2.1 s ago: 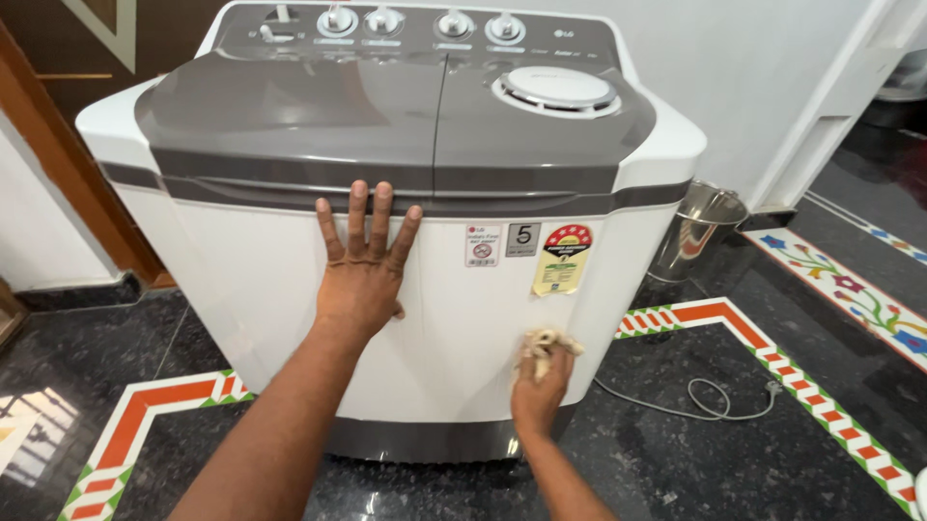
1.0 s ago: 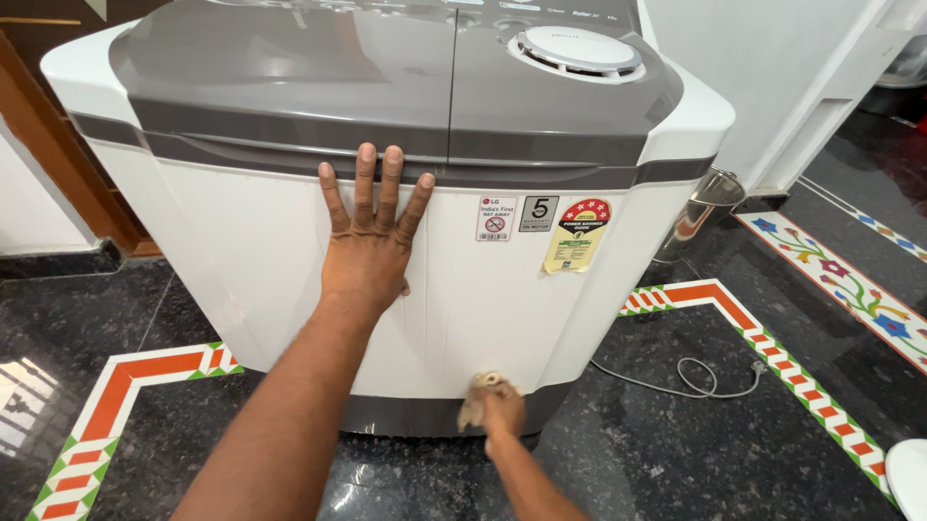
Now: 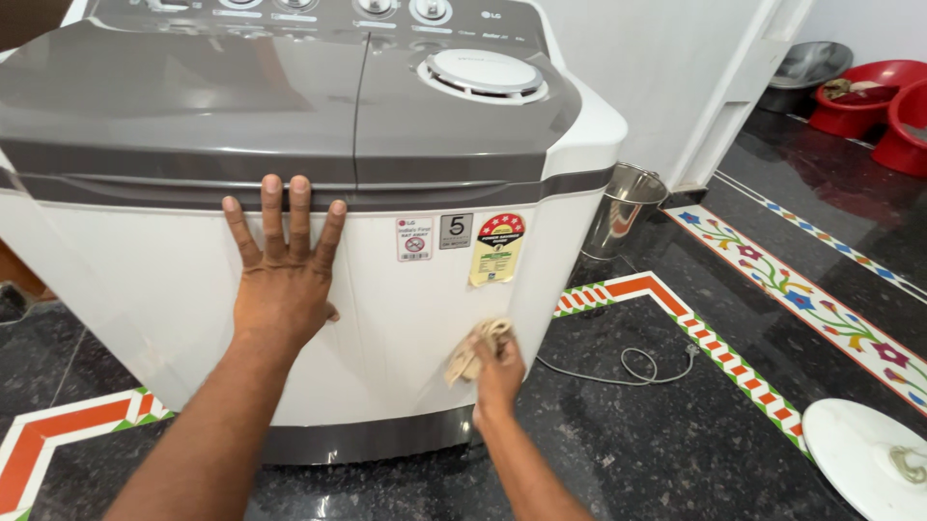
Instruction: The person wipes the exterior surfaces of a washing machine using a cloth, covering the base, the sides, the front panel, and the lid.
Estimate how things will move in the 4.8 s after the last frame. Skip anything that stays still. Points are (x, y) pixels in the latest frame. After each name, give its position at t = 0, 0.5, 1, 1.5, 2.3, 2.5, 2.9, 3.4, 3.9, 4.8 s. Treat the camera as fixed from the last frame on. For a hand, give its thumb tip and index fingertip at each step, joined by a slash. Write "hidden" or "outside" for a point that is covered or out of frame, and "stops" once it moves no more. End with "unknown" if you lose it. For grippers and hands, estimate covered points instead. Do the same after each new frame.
beige cloth: (477, 349) (517, 316) (544, 350) (519, 328) (456, 133) (459, 115) (471, 114) (462, 119) (480, 114) (464, 139)
left hand: (336, 317)/(341, 202) (338, 313)/(336, 200) (372, 310)/(341, 191) (346, 316)/(333, 206) (327, 308)/(322, 196) (268, 266)/(217, 152) (252, 254)/(196, 128) (243, 253)/(192, 133) (246, 252)/(182, 117) (180, 267)/(176, 154)
right hand: (474, 342)/(484, 332) (521, 318)/(515, 312) (556, 343)/(536, 341) (517, 313)/(515, 306) (414, 198)/(427, 139) (400, 162)/(425, 116) (414, 157)/(446, 118) (408, 160)/(441, 118) (417, 155)/(455, 111) (413, 190)/(438, 144)

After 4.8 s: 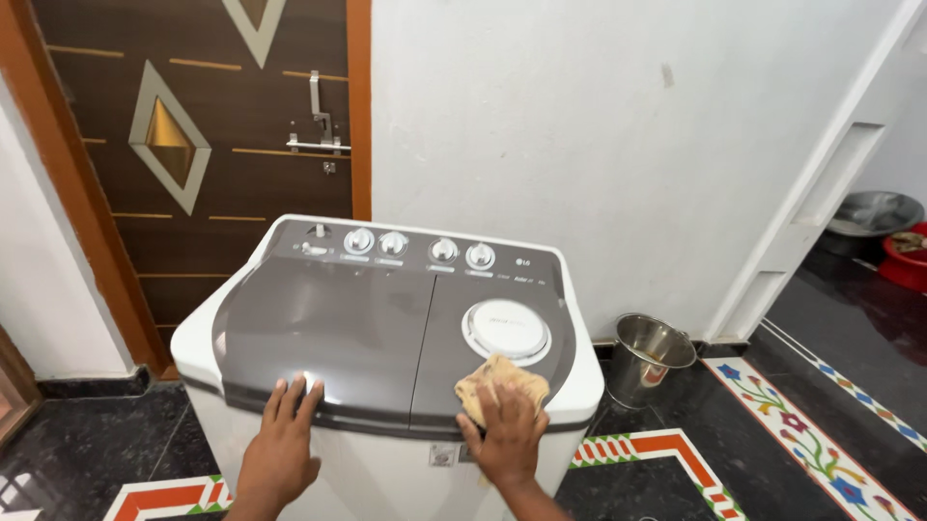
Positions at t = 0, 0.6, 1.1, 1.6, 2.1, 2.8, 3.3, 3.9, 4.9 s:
beige cloth: (501, 386) (501, 403) (552, 377) (583, 330) (528, 320) (435, 313) (474, 346) (423, 339) (344, 305)
left hand: (305, 464)/(318, 384) (301, 469)/(326, 402) (318, 462)/(315, 415) (497, 401)/(440, 362) (525, 408)/(449, 374) (515, 421)/(439, 382) (473, 420)/(433, 385) (283, 395)/(276, 370) (287, 327)/(310, 300)
right hand: (460, 419)/(483, 388) (498, 452)/(486, 419) (564, 379)/(556, 370) (593, 332)/(581, 326) (513, 350)/(509, 325) (439, 340)/(421, 331) (464, 383)/(453, 356) (402, 369)/(406, 343) (302, 321)/(335, 308)

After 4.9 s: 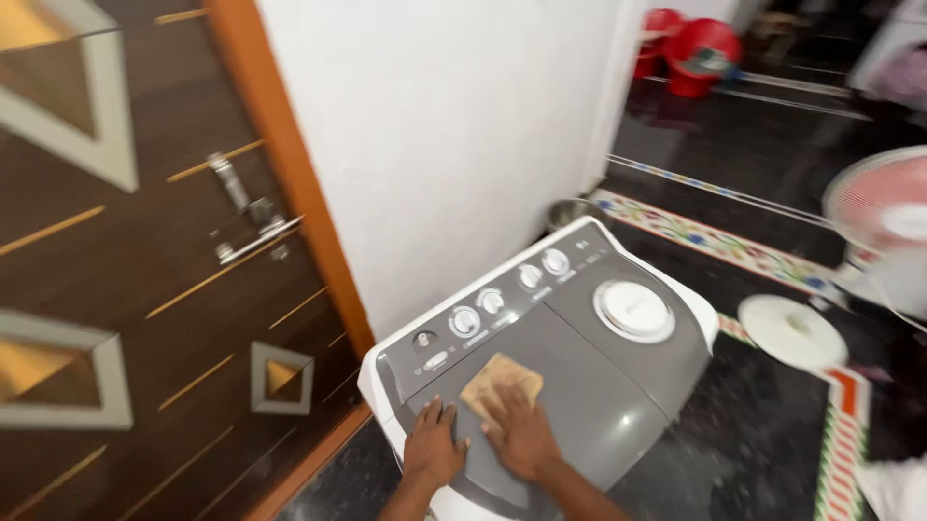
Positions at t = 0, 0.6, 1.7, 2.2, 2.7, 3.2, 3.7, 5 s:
beige cloth: (501, 386) (526, 470) (569, 503) (571, 494) outside (518, 471) (517, 486) (582, 482)
white and grey washing machine: (543, 379) (543, 379) (548, 406) (545, 403) (549, 410) (540, 384) (570, 401) (570, 401)
left hand: (465, 442)/(449, 403) (448, 519)/(473, 424) (449, 486)/(487, 423) (458, 482)/(494, 420) (475, 470)/(510, 416) (486, 465)/(517, 435) (496, 485)/(496, 477) (568, 482)/(571, 475)
right hand: (486, 427)/(487, 394) outside/(500, 463) outside/(545, 480) outside/(548, 473) outside/(564, 493) (484, 486)/(505, 461) (554, 507)/(541, 505) (588, 495)/(606, 500)

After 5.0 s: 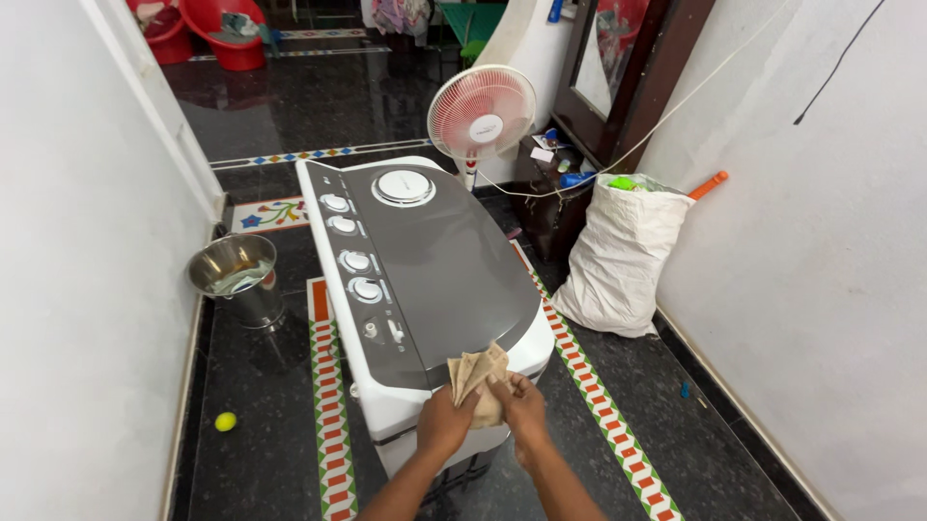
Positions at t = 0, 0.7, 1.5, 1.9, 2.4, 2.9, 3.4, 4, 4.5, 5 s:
beige cloth: (479, 381) (494, 383) (572, 351) (573, 353) (552, 362) (547, 382) (528, 370) (565, 386) (522, 380) (498, 364)
left hand: (477, 388)/(467, 387) (497, 376)/(504, 383) (526, 347)/(516, 333) (518, 325)/(520, 330) (491, 332)/(495, 331) (563, 342)/(557, 333) (475, 320)/(469, 316) (574, 357)/(568, 368) (511, 369)/(520, 366) (392, 385)/(376, 361)
right hand: (493, 381)/(497, 375) (506, 400)/(510, 378) (634, 337)/(625, 327) (637, 331)/(618, 326) (624, 338)/(604, 338) (567, 396)/(551, 330) (597, 363)/(588, 359) (584, 338)/(565, 327) (518, 399)/(522, 346) (498, 370)/(505, 339)

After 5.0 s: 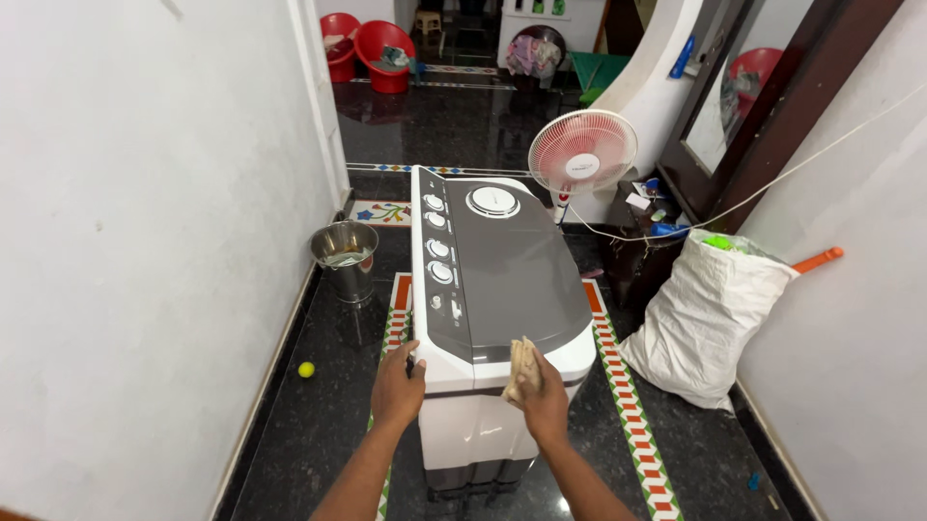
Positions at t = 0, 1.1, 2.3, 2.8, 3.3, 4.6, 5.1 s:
beige cloth: (523, 370) (532, 383) (524, 343) (556, 328) (555, 368) (551, 367) (518, 387)
left hand: (424, 363)/(415, 342) (466, 404)/(451, 345) (452, 418)/(439, 342) (457, 416)/(444, 340) (462, 416)/(444, 341) (463, 419)/(456, 339) (441, 423)/(444, 354)
right hand: (521, 375)/(534, 349) (515, 396)/(528, 366) (510, 359)/(512, 330) (557, 331)/(559, 313) (550, 374)/(556, 353) (534, 381)/(542, 353) (504, 409)/(508, 376)

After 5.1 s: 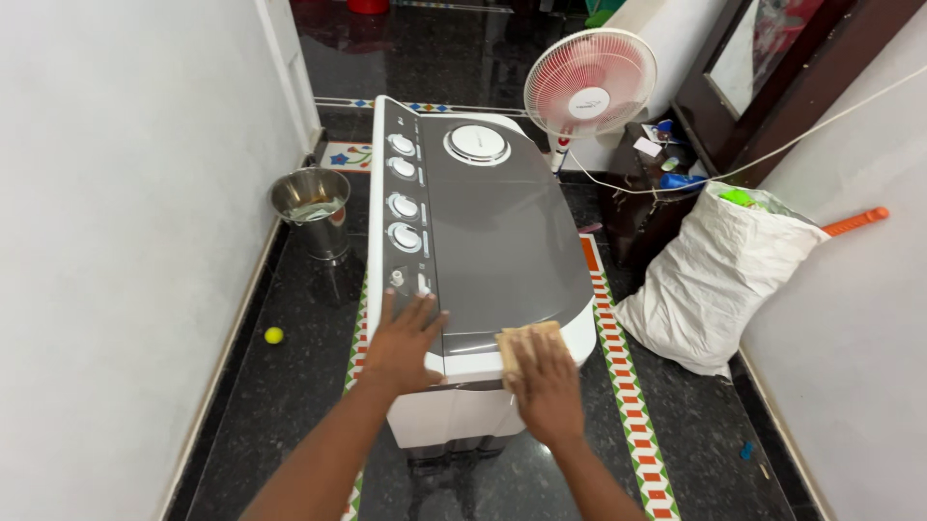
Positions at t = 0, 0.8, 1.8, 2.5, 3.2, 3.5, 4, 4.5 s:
beige cloth: (529, 350) (456, 351) (499, 348) (542, 345) (517, 343) (555, 310) (491, 350) (540, 323)
left hand: (441, 388)/(445, 311) (362, 363)/(399, 292) (389, 369)/(398, 289) (351, 384)/(363, 299) (347, 378)/(360, 292) stops
right hand: (511, 374)/(518, 337) (428, 384)/(431, 339) (470, 376)/(481, 341) (517, 356)/(529, 327) (498, 360)/(506, 327) (552, 308)/(563, 290) (471, 377)/(472, 341) (530, 332)/(538, 308)

